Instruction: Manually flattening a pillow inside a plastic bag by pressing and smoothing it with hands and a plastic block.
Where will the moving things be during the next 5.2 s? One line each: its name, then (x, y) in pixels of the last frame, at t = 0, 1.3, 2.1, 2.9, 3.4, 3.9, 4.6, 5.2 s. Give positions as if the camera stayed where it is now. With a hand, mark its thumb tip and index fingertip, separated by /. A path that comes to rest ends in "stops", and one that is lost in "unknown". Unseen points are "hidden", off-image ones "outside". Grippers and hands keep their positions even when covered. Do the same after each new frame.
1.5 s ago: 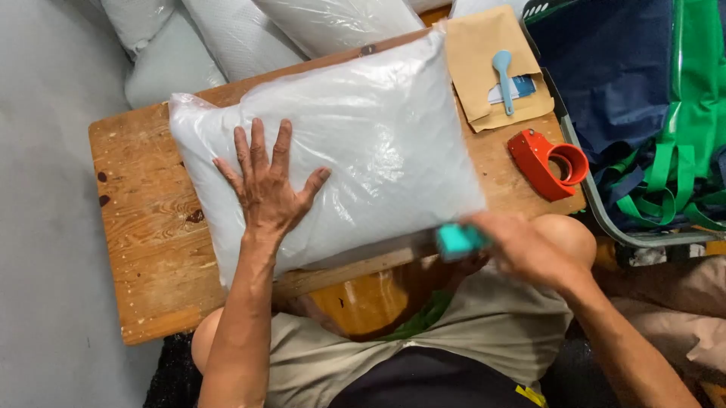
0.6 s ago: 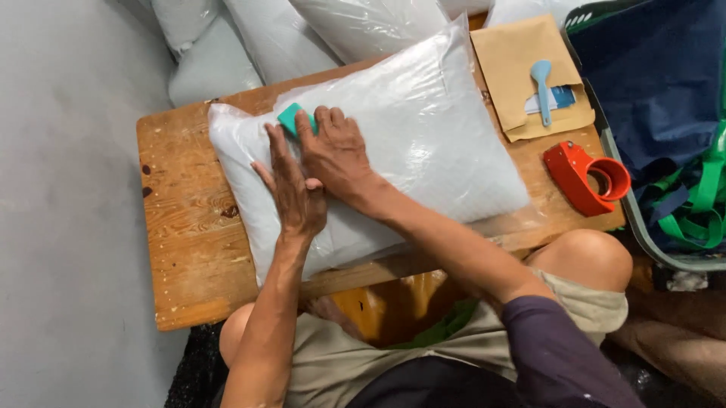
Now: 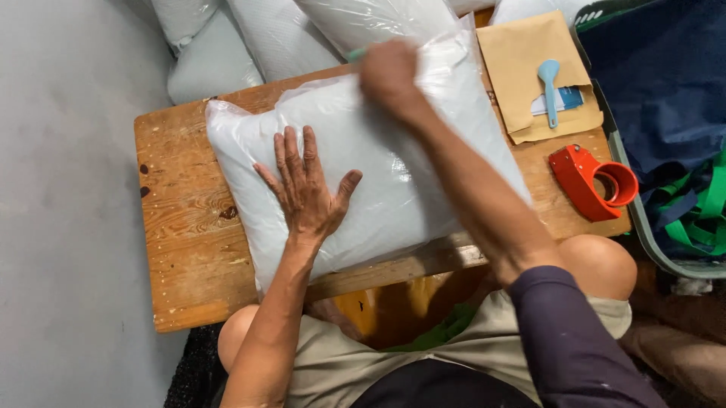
teal plastic block: (365, 57) (498, 122) (407, 140) (511, 155) (529, 194) (460, 176) (548, 165) (543, 180)
left hand: (357, 171)/(306, 129) (344, 167)/(302, 127) (327, 160)/(300, 123) (374, 178)/(303, 129) (367, 170)/(299, 129) (343, 162)/(299, 127) (362, 167)/(298, 129) (363, 165)/(299, 127)
right hand: (376, 71)/(375, 72) (497, 134)/(496, 137) (403, 159)/(422, 128) (506, 163)/(511, 166) (523, 216)/(533, 180) (451, 200)/(471, 170) (544, 179)/(558, 155) (524, 196)/(556, 179)

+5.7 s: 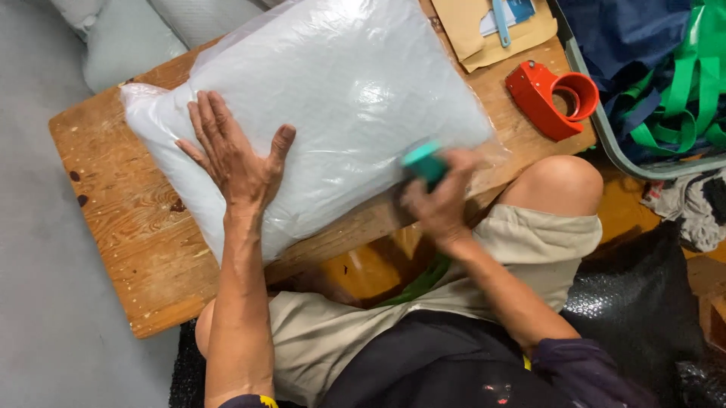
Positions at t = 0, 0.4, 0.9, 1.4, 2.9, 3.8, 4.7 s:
teal plastic block: (429, 167) (322, 194) (480, 118) (485, 131) (247, 193) (363, 209) (422, 170)
left hand: (294, 125)/(214, 92) (293, 123)/(214, 92) (296, 124)/(215, 91) (290, 125)/(210, 92) (168, 179)/(148, 159) (175, 169)/(151, 156) (175, 169)/(148, 156)
right hand: (420, 182)/(443, 155) (356, 186)/(368, 161) (473, 128)/(482, 103) (484, 157)/(481, 115) (259, 203)/(230, 195) (374, 217)/(348, 218) (428, 158)/(416, 162)

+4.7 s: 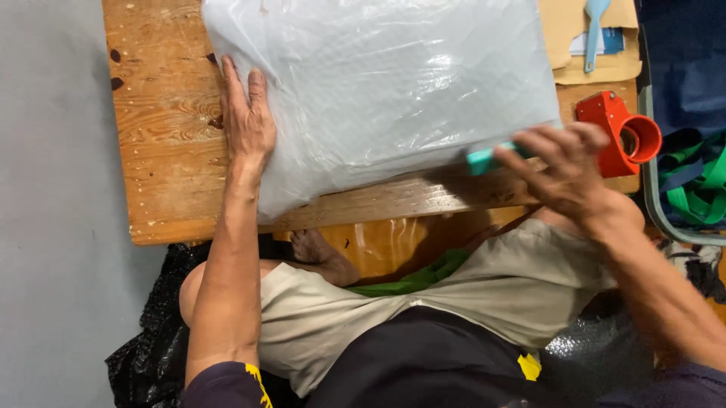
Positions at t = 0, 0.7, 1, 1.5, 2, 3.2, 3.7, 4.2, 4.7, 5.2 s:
teal plastic block: (497, 156) (307, 127) outside outside outside (342, 15) (342, 105) (322, 13) (448, 167) (357, 112)
left hand: (254, 75)/(222, 55) (253, 70)/(220, 54) (266, 78)/(211, 62) (360, 123)/(302, 65) (365, 125)/(304, 70) (351, 123)/(297, 61) (306, 120)/(263, 54) (222, 108)/(237, 42) (283, 102)/(269, 52) (324, 91)/(293, 46)
right hand: (503, 148)/(498, 146) (325, 136)/(299, 117) outside outside outside (351, 27)/(332, 6) (368, 122)/(343, 110) (344, 31)/(337, 4) (465, 183)/(430, 190) (346, 128)/(326, 100)

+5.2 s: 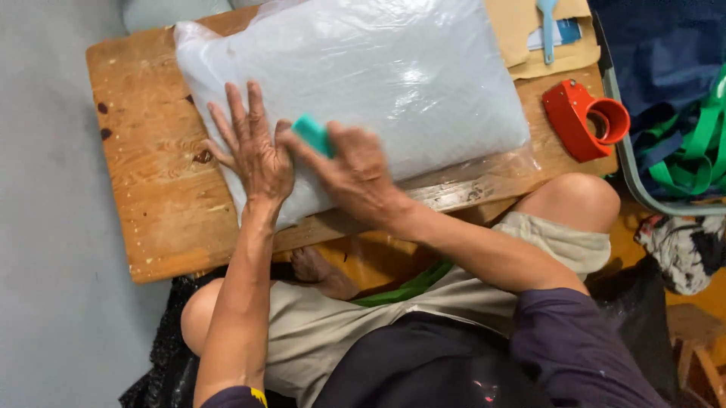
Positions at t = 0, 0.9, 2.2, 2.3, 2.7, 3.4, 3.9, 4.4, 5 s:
white pillow in clear plastic bag: (361, 93) (361, 93) (361, 93) (361, 93) (361, 93) (361, 93) (356, 94) (361, 101) (341, 101)
teal plastic block: (316, 138) (529, 131) outside outside outside (516, 103) (519, 118) (427, 149) (458, 80)
left hand: (288, 121)/(254, 84) (312, 125)/(261, 82) (314, 133)/(259, 89) (316, 131)/(260, 88) (317, 133)/(260, 90) (314, 126)/(261, 87) (307, 136)/(259, 100) (288, 150)/(228, 123) (414, 203)/(360, 113)
right hand: (310, 153)/(285, 131) (507, 132)/(555, 110) outside outside outside (515, 102)/(514, 125) (512, 129)/(533, 93) (419, 169)/(432, 125) (452, 110)/(467, 75)

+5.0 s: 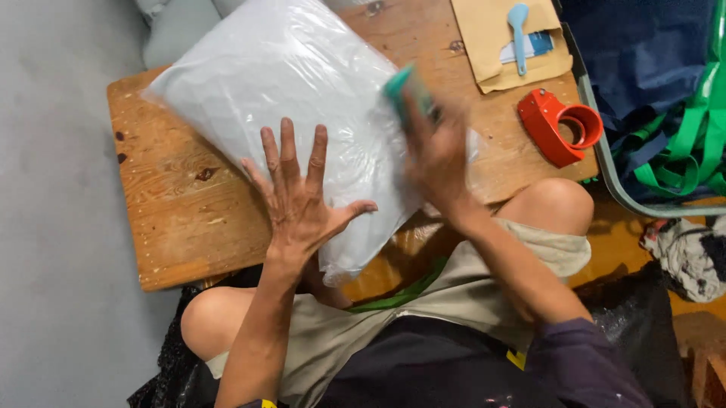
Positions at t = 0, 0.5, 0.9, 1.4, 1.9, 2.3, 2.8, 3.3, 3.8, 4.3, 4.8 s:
white pillow in clear plastic bag: (304, 119) (316, 116) (316, 116) (316, 116) (316, 116) (316, 116) (319, 105) (317, 107) stops
teal plastic block: (407, 95) (427, 128) (485, 142) (468, 124) (435, 115) (497, 164) (403, 114) (374, 133) (340, 235) (377, 279) (386, 289)
left hand: (381, 208)/(321, 129) (368, 197)/(320, 132) (368, 197)/(319, 135) (369, 207)/(314, 148) (366, 210)/(313, 155) (369, 202)/(312, 150) (342, 144)/(340, 117) (354, 139)/(344, 105) (340, 123)/(340, 107) stops
right hand: (409, 122)/(409, 92) (428, 150)/(427, 122) (475, 154)/(503, 134) (461, 137)/(478, 109) (433, 116)/(431, 110) (490, 170)/(504, 138) (405, 135)/(408, 102) (390, 139)/(380, 113) (345, 243)/(349, 229) (395, 273)/(365, 262) (407, 277)/(372, 273)

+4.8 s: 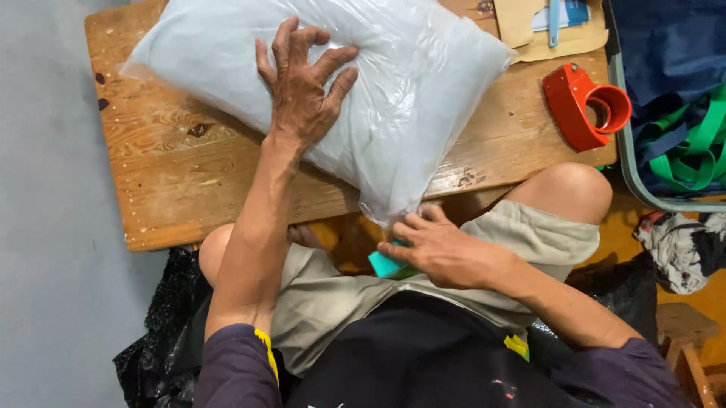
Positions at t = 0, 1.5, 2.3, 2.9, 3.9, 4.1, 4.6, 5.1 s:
teal plastic block: (391, 262) (387, 239) (400, 122) (415, 46) (486, 1) (488, 16) (455, 141) (468, 19)
left hand: (357, 73)/(356, 57) (400, 91)/(394, 33) (368, 87)/(372, 36) (403, 143)/(379, 51) (400, 156)/(374, 75) (402, 156)/(377, 76) (402, 150)/(375, 68) (400, 155)/(373, 71)
right hand: (414, 251)/(378, 245) (417, 239)/(382, 227) (401, 149)/(387, 114) (410, 70)/(401, 36) (487, 23)/outside (484, 37)/(494, 2) (445, 160)/(465, 129) (464, 46)/(478, 4)

